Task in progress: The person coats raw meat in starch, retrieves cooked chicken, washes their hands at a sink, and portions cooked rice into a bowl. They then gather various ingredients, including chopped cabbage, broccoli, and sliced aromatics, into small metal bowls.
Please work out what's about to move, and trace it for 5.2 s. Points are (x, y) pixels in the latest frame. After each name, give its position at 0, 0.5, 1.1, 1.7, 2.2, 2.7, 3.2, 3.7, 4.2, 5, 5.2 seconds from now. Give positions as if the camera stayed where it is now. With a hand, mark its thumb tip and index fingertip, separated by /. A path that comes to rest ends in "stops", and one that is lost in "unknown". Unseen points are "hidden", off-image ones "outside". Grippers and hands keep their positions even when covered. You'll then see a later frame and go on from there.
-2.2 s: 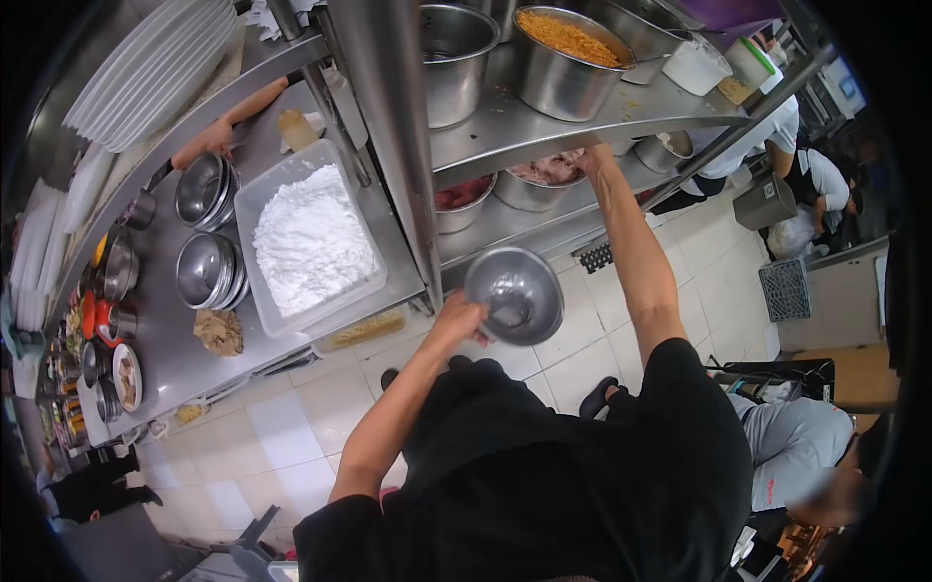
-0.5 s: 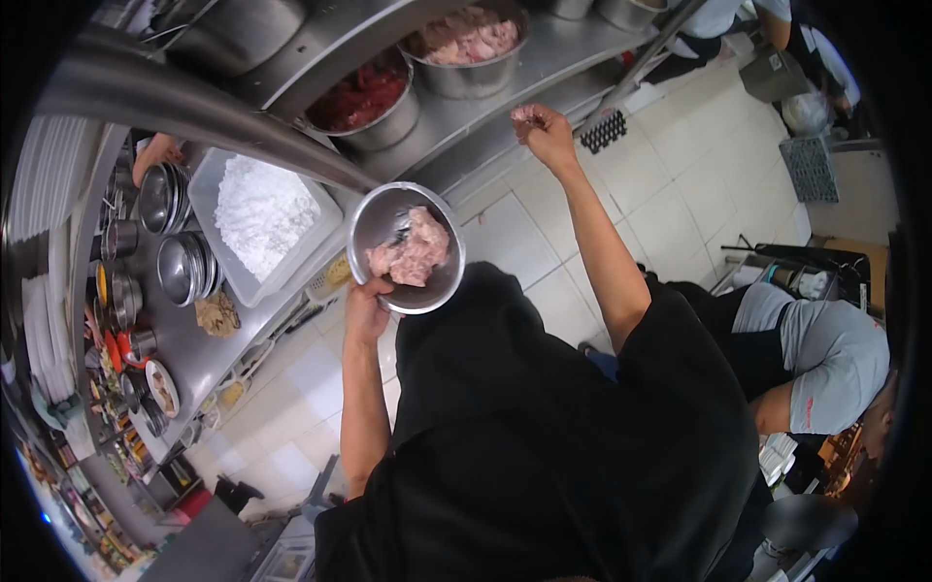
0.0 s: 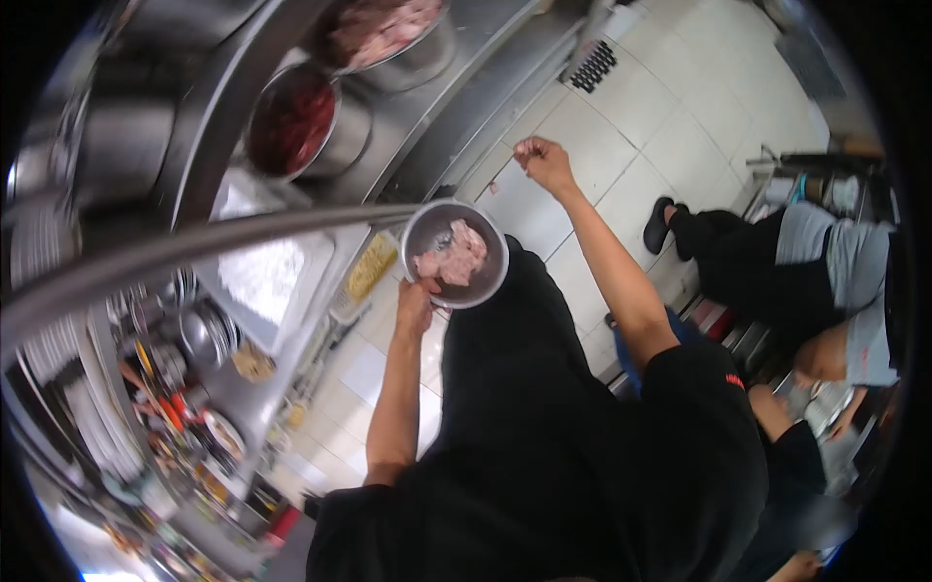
steel mixing bowl: (454, 253) (468, 250) (463, 253) (480, 244) (426, 285) (348, 381) (311, 433) (272, 435) (191, 447) (169, 430) (169, 435)
raw pale meat pieces: (453, 256) (468, 249) (461, 254) (465, 243) (428, 283) (352, 381) (316, 432) (277, 434) (194, 444) (170, 430) (171, 433)
small scrap of raw meat: (492, 188) (492, 188) (492, 187) (498, 219) hidden hidden hidden hidden hidden hidden hidden
handful of raw pale meat: hidden hidden hidden hidden hidden hidden hidden outside (219, 385) (169, 448) (163, 443)
left hand: (437, 285)/(439, 271) (453, 268)/(452, 255) (452, 266)/(449, 257) (461, 265)/(464, 251) (408, 312)/(412, 299) (360, 402)/(360, 388) (328, 449)/(326, 436) (291, 447)/(293, 442) (208, 455)/(208, 448) (175, 435)/(178, 428) (176, 451)/(181, 441)
right hand: (518, 156)/(518, 152) (528, 222)/(527, 212) (492, 198)/(488, 194) (483, 262)/(478, 259) (315, 66)/(323, 46) (363, 33)/(373, 13) (375, 13)/outside outside (202, 385)/(214, 388) (166, 450)/(165, 442) (158, 444)/(160, 442)

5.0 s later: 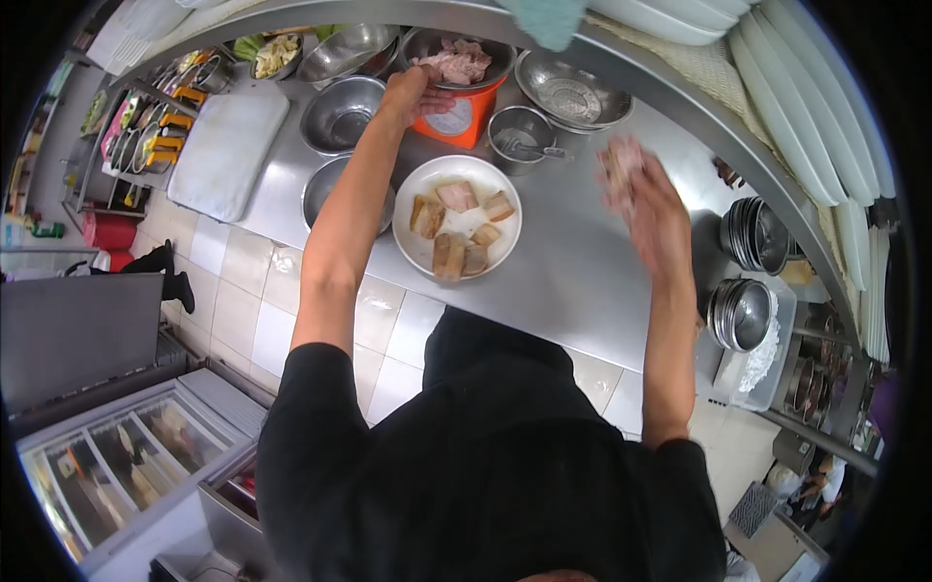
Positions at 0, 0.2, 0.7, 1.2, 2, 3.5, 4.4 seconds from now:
steel mixing bowl: (457, 60) (447, 57) (447, 57) (465, 63) (647, 304) (662, 304) (667, 310)
raw pale meat pieces: (456, 63) (447, 63) (447, 63) (464, 65) (640, 303) (658, 299) (666, 306)
handful of raw pale meat: (622, 169) (535, 80) hidden hidden hidden hidden hidden
left hand: (436, 71)/(441, 78) (398, 72)/(408, 84) (343, 119)/(363, 118) (429, 64)/(430, 64) (606, 308)/(608, 304) (628, 313)/(629, 306) (636, 318)/(630, 310)
right hand: (637, 170)/(620, 147) (534, 59)/(518, 60) (440, 46)/(440, 43) (638, 111)/(642, 98) (738, 359)/(743, 359) (638, 320)/(648, 285) (659, 325)/(674, 284)

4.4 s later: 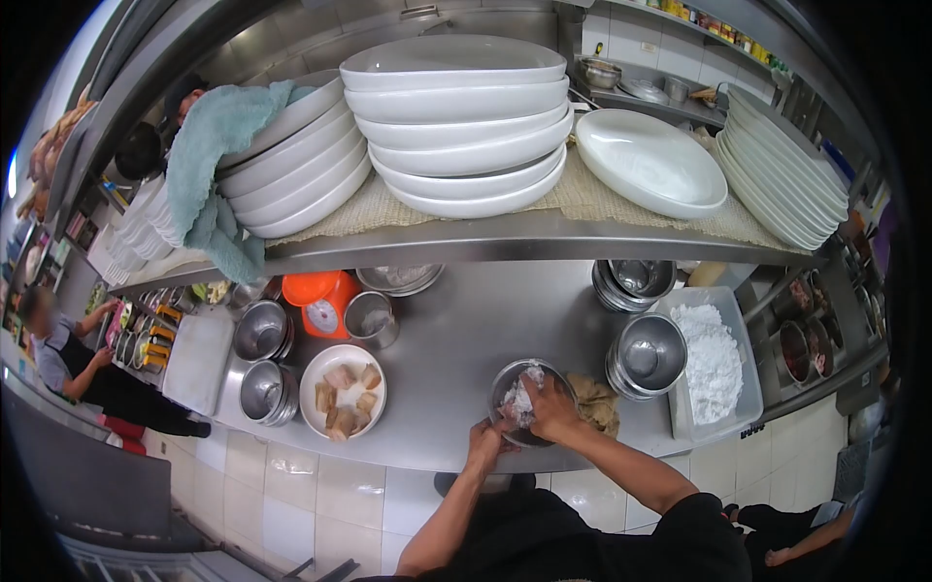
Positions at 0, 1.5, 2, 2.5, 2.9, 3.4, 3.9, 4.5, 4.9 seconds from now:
raw pale meat pieces: (523, 400) (524, 400) (520, 398) (539, 400) (546, 399) (544, 398) (527, 396) stops
right hand: (536, 420)/(530, 377) (528, 410)/(539, 378) (510, 406)/(524, 382) (625, 363)/(623, 348) (705, 405)/(715, 399) (591, 395)/(590, 379) (534, 409)/(531, 381) (535, 405)/(536, 378) (535, 402)/(543, 377)

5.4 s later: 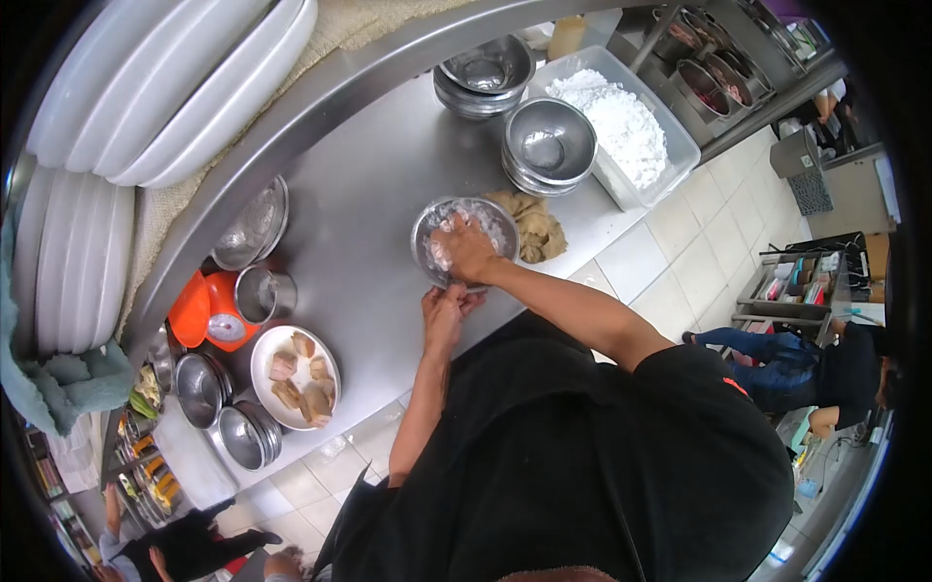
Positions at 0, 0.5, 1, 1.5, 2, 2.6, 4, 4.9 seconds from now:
steel mixing bowl: (485, 65) (485, 65) (485, 65) (480, 64) (497, 58) (624, 68) (654, 86) (660, 89)
raw red meat slices: hidden hidden hidden hidden hidden hidden (711, 61) (667, 86)
left hand: (461, 283)/(461, 285) (427, 285)/(428, 286) (458, 68)/(438, 76) (463, 73)/(447, 79) (451, 43)/(453, 46) (608, 59)/(603, 60) (640, 83)/(637, 83) (643, 87)/(641, 83)
right hand: (449, 265)/(435, 236) (469, 269)/(444, 242) (468, 265)/(458, 257) (690, 73)/(691, 73) (684, 90)/(687, 91) (680, 93)/(685, 95) (709, 58)/(702, 44) (678, 82)/(675, 78)

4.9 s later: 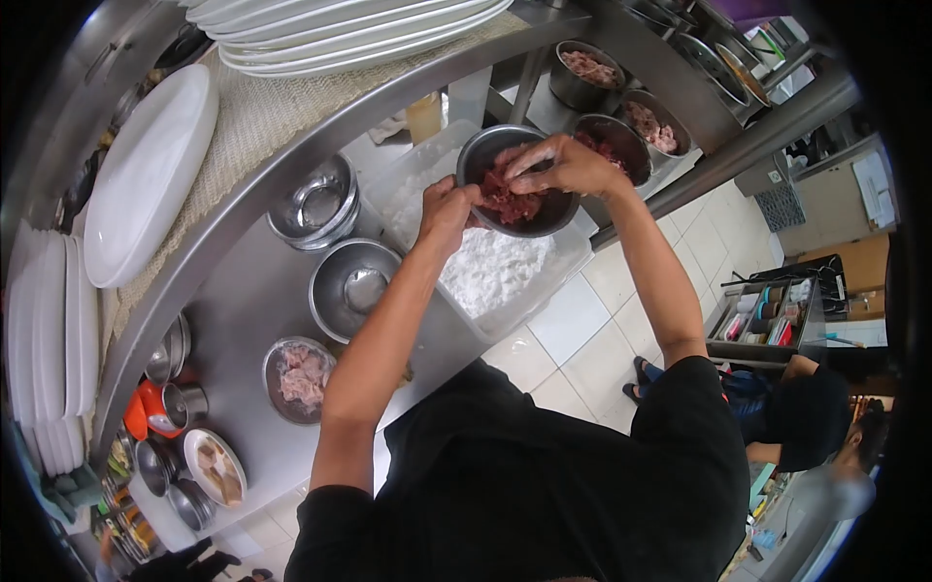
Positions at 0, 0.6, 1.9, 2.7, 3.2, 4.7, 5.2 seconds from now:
steel mixing bowl: (301, 380) (301, 380) (301, 380) (301, 380) (301, 380) (293, 398) (286, 399)
raw pale meat pieces: (303, 377) (303, 377) (303, 377) (303, 377) hidden hidden (295, 404)
steel mixing bowl: (518, 180) (479, 174) (462, 207) (129, 454) (122, 441) (262, 386) (273, 369)
raw red meat slices: (511, 186) (474, 187) (463, 214) (140, 436) (130, 430) (265, 390) (274, 376)
left hand: (479, 194)/(481, 185) (439, 192)/(440, 185) (424, 231)/(420, 226) (142, 455)/(140, 454) (129, 441)/(130, 440) (233, 418)/(229, 411) (241, 437)/(251, 439)
right hand: (521, 182)/(519, 175) (580, 137)/(586, 129) (486, 189)/(476, 177) (110, 426)/(118, 423) (103, 423)/(105, 419) (324, 385)/(335, 388) (313, 388)/(318, 391)

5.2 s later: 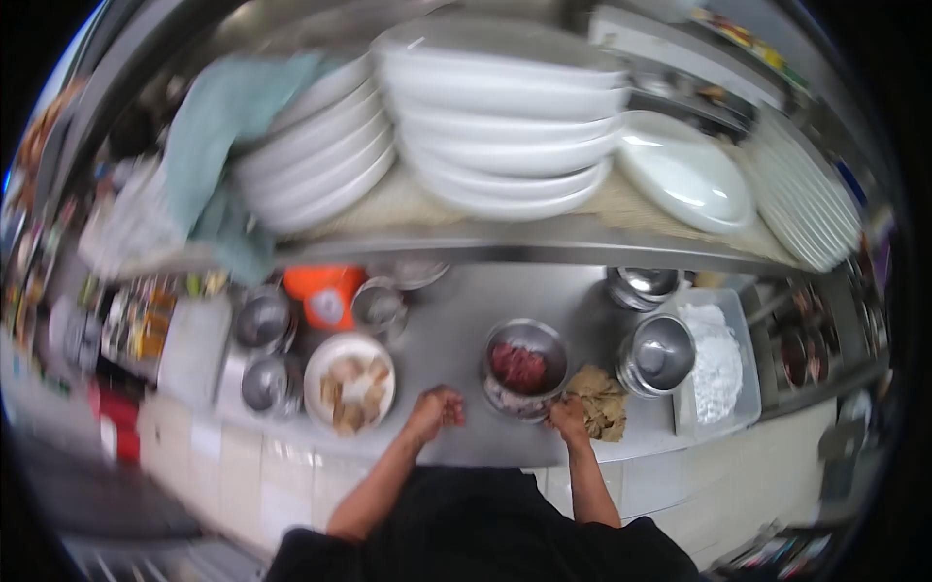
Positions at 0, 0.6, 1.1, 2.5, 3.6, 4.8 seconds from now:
steel mixing bowl: (521, 390) (352, 386) (237, 393) (252, 363) (268, 361) (336, 359)
raw pale meat pieces: (517, 400) (342, 398) (239, 411) (241, 377) (255, 376) (329, 369)
steel mixing bowl: (526, 359) (366, 353) (235, 363) (258, 334) (279, 335) (359, 338)
raw red meat slices: (518, 365) (358, 367) (234, 376) (254, 346) (272, 344) (350, 346)
golden cooked chicken: hidden hidden hidden (124, 48) hidden (243, 319)
left hand: (456, 389)/(461, 398) (300, 417)/(305, 417) (88, 344)/(81, 333) (121, 57)/(121, 53) unknown
right hand: (549, 398)/(549, 404) (398, 380)/(399, 383) (265, 388)/(268, 393) (287, 355)/(284, 352) (302, 362)/(301, 369) (367, 373)/(369, 377)

